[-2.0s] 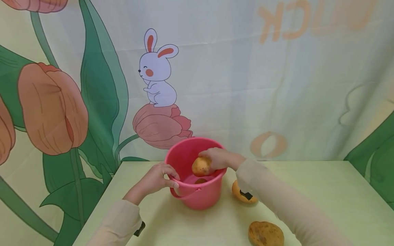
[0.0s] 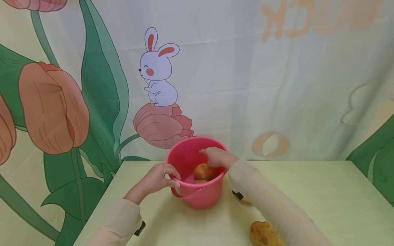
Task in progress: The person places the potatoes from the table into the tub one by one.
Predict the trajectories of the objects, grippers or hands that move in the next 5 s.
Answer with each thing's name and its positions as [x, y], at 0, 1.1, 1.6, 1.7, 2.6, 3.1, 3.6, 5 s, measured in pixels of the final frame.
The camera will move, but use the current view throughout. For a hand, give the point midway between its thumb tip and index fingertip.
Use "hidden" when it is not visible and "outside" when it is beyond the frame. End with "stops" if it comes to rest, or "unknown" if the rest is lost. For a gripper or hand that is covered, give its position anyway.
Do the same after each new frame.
right hand: [202, 158] [205, 155] [206, 154] [206, 153] [218, 147] [225, 146] [231, 147] [238, 168]

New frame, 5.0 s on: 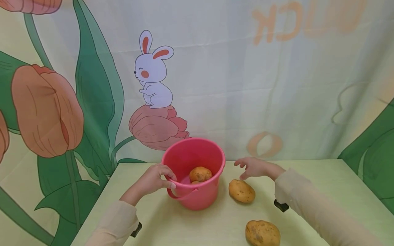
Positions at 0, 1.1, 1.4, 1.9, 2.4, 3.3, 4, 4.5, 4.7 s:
golden yellow potato: [242, 191] [242, 191] [242, 191] [242, 191] [242, 191] [242, 189] [244, 183] [244, 180] [244, 177]
right hand: [233, 168] [237, 178] [238, 180] [237, 182] [237, 183] [237, 181] [240, 175] [240, 173] [240, 170]

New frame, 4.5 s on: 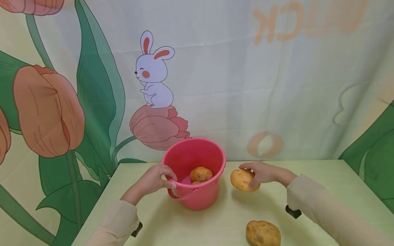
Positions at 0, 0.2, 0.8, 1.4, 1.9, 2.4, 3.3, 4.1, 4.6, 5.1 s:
golden yellow potato: [244, 180] [245, 177] [245, 171] [245, 161] [243, 155] [239, 152] [227, 148] [212, 152] [206, 158] [200, 162]
right hand: [240, 173] [241, 170] [241, 163] [241, 155] [239, 149] [235, 147] [224, 144] [210, 148] [205, 154] [200, 159]

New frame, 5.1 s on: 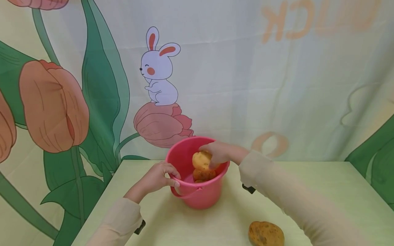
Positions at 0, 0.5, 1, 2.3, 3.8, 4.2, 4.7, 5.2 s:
golden yellow potato: [204, 161] [198, 167] [195, 169] [185, 171] [190, 174] stops
right hand: [204, 157] [199, 163] [195, 165] [184, 169] [196, 164] [198, 164] [200, 164] [205, 163]

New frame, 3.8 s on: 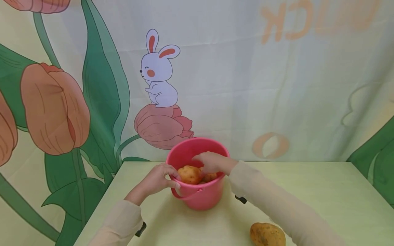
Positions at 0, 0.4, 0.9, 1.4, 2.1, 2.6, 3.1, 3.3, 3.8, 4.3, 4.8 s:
right hand: [196, 165] [198, 165] [200, 165] [205, 165] [215, 166] [224, 168] [234, 171] [238, 174] [243, 185] [247, 197] [251, 207]

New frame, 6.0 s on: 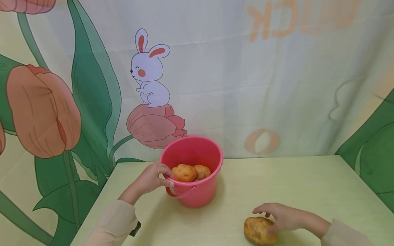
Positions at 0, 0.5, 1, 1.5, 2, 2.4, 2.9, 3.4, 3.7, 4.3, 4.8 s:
large potato with dark patches: [261, 231] [261, 231] [260, 230] [260, 228] [256, 220] [254, 216] [251, 207] [247, 197] [243, 189] [239, 182] [234, 176]
right hand: [254, 215] [256, 219] [255, 218] [255, 217] [253, 211] [251, 207] [248, 198] [245, 190] [241, 182] [238, 175] [233, 169]

